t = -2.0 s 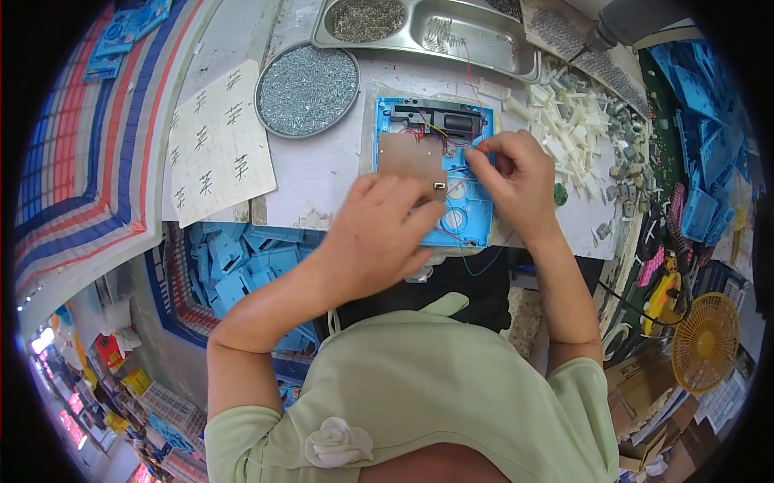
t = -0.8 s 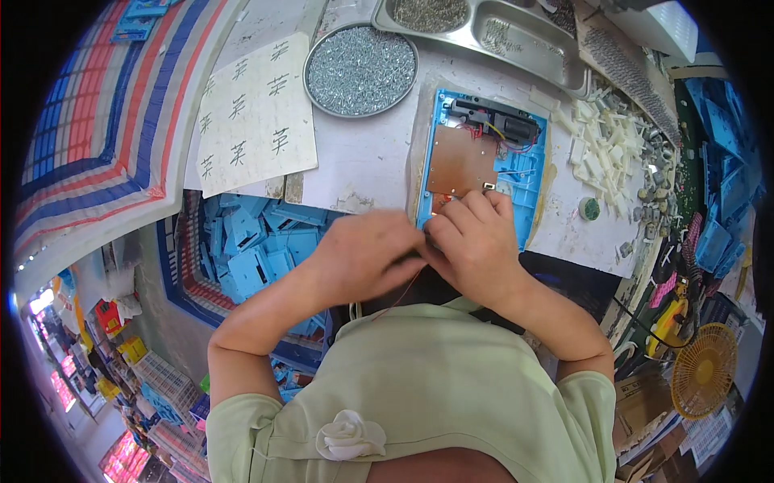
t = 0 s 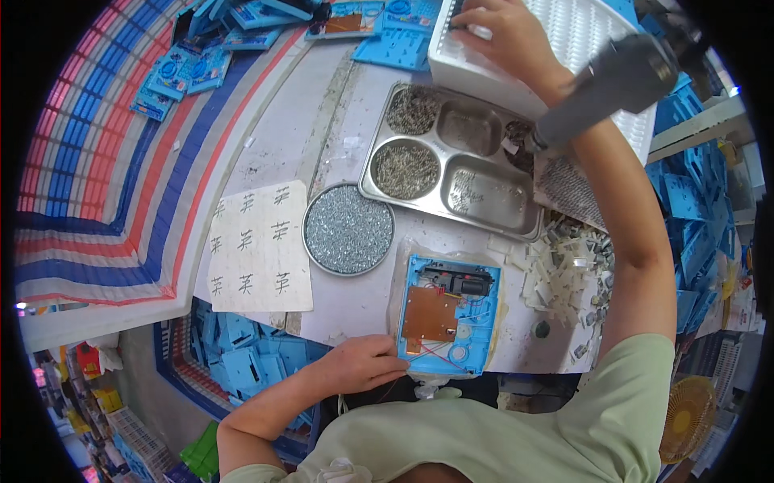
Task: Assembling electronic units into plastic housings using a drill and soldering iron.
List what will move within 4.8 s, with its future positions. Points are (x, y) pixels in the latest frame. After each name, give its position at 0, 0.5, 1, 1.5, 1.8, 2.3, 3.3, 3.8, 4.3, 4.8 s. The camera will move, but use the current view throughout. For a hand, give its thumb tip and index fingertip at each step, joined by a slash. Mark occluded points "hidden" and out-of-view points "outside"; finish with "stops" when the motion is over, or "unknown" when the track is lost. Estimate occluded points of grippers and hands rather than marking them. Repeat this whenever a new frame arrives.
white plastic latch: hidden hidden hidden hidden hidden (562, 324) (492, 373) (538, 366) (530, 357) (478, 332)
metal coil spring: hidden hidden hidden hidden hidden hidden hidden (510, 360) (503, 351) (460, 329)
left hand: (400, 376)/(405, 367) (401, 369)/(409, 360) (397, 367)/(407, 358) (396, 368)/(404, 358) (400, 365)/(405, 352) (512, 188)/(511, 180) (472, 365)/(476, 359) (478, 320)/(475, 312) (474, 324)/(474, 317) (456, 312)/(449, 309)

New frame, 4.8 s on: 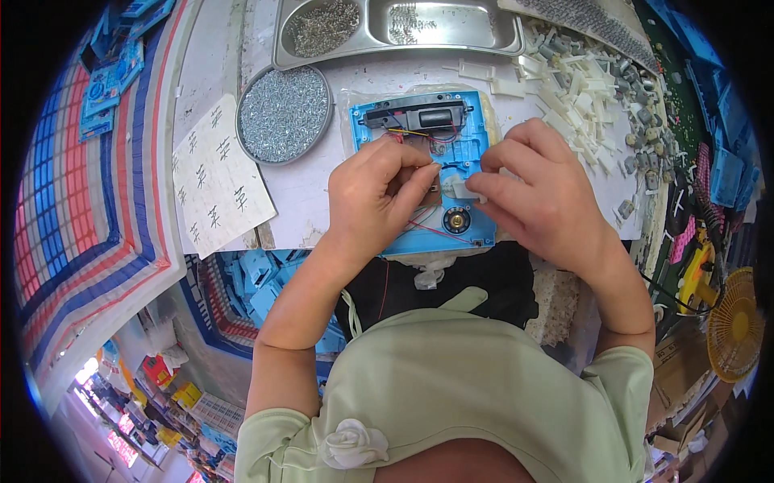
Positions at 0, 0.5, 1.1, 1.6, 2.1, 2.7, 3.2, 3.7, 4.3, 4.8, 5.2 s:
small grey motor: hidden hidden hidden (632, 177) (596, 160) (597, 169) (593, 182) (590, 182) (602, 181) (571, 176) (512, 222)
left hand: (435, 170)/(422, 167) (432, 171)/(421, 167) (457, 196)/(464, 179) (594, 185)/(588, 170) (582, 170)/(565, 149) (514, 7)/outside (512, 6)/outside (508, 4)/outside (439, 39)/(440, 35) (432, 245)/(441, 231) (479, 246)/(481, 205)
right hand: (494, 206)/(486, 185) (481, 203)/(475, 186) (630, 176)/(633, 158) (625, 178)/(630, 170) (593, 185)/(601, 150) (598, 186)/(599, 155) (595, 199)/(595, 168) (590, 199)/(591, 169) (598, 199)/(602, 167) (580, 183)/(568, 161) (513, 243)/(508, 191)

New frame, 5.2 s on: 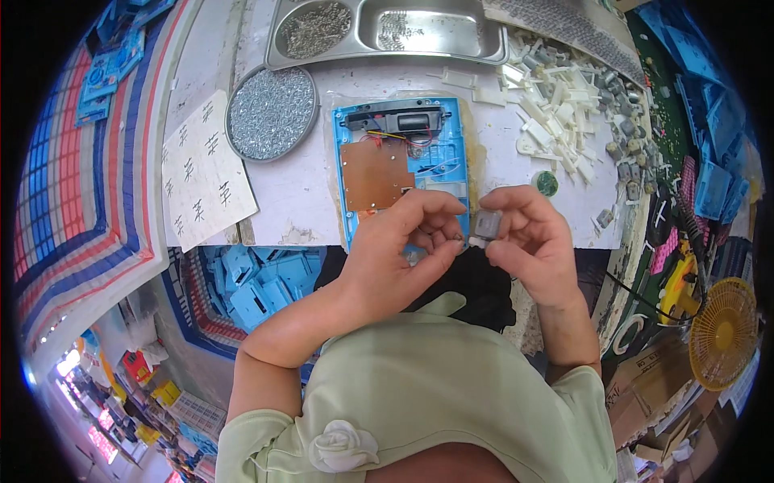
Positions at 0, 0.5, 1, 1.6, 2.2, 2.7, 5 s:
small grey motor: (486, 225) (464, 230) (450, 243) (470, 223) (454, 158) (445, 154) (451, 152)
short thin coloured wires: (387, 136) (387, 136) (387, 136) (387, 136) (387, 136) (388, 134) (447, 150)
left hand: (453, 247)/(456, 207) (446, 244)/(446, 207) (427, 246)/(424, 233) (424, 231)/(425, 197) (396, 225)/(411, 209) (387, 159)/(375, 137) (430, 160)/(436, 149)
right hand: (486, 246)/(483, 194) (460, 246)/(467, 185) (454, 256)/(454, 227) (482, 234)/(485, 216) (470, 171)/(470, 146) (463, 165)/(466, 139) (532, 239)/(535, 215)

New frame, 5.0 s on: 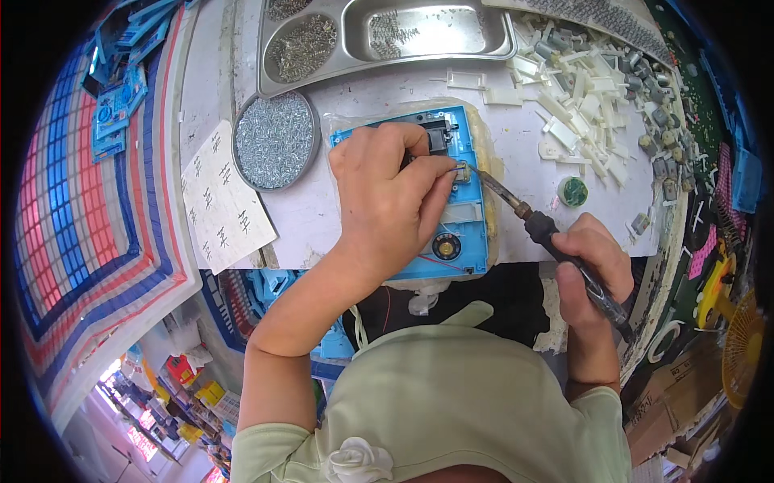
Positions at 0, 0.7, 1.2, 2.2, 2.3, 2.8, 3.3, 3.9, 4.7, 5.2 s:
left hand: (442, 177)/(446, 165) (442, 179)/(445, 167) (443, 176)/(445, 166) (442, 190)/(449, 182) (443, 190)/(450, 184) (446, 188)/(449, 182) (446, 187)/(451, 180) stops
right hand: (555, 262)/(559, 236) (551, 259)/(553, 234) (558, 257)/(561, 234) (564, 262)/(569, 237) (565, 262)/(569, 237) (557, 268)/(561, 243) (551, 270)/(553, 245) (553, 272)/(556, 251) (559, 269)/(561, 250) (559, 271)/(563, 253)

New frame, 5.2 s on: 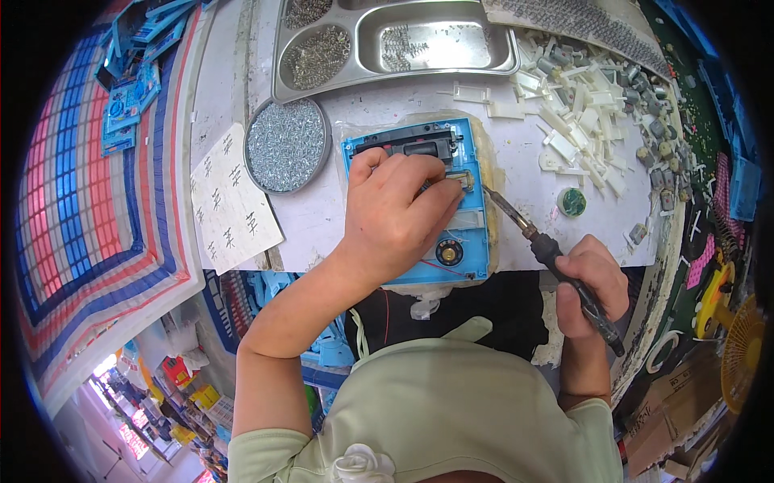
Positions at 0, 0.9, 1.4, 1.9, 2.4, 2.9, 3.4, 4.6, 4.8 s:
black-handled soldering iron: (555, 262) (590, 226) (416, 111) (435, 108) (545, 149) (507, 232) (501, 229) (504, 221) (503, 220)
short thin coloured wires: hidden (428, 184) (403, 162) (410, 164) (422, 175) (422, 167) hidden (414, 169) (413, 169)
left hand: (446, 198)/(456, 186) (414, 193)/(416, 171) (406, 171)/(402, 154) (410, 173)/(411, 166) (412, 179)/(401, 173) (410, 180)/(399, 177) unknown
right hand: (557, 277)/(560, 258) (585, 268)/(600, 228) (414, 167)/(390, 96) (424, 165)/(407, 113) (520, 195)/(552, 147) (504, 250)/(509, 231) (495, 246)/(498, 231) (502, 239)/(502, 215) (501, 237)/(501, 214)

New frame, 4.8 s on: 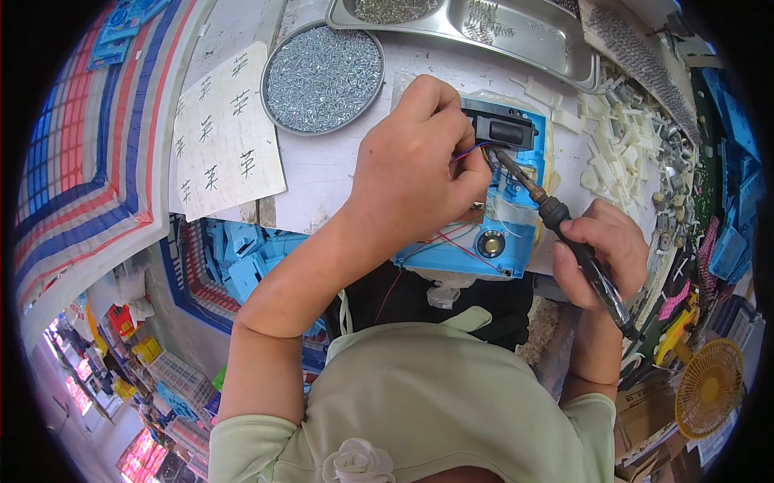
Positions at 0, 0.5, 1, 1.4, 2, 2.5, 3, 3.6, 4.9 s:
black-handled soldering iron: (564, 227) (566, 229) (569, 232) (569, 235) (568, 231) (571, 238) (571, 238) (582, 239) (564, 229)
left hand: (468, 154)/(458, 148) (466, 154)/(459, 148) (463, 159)/(459, 151) (465, 153)/(461, 146) (464, 152)/(461, 145) (464, 152)/(460, 145) (464, 151)/(459, 143) (475, 167)/(473, 159) (474, 156)/(463, 156)
right hand: (553, 241)/(568, 222) (557, 246)/(574, 227) (559, 249)/(576, 232) (559, 249)/(577, 235) (558, 246)/(574, 230) (561, 252)/(579, 238) (561, 252)/(579, 238) (572, 253)/(590, 238) (554, 243)/(570, 226)

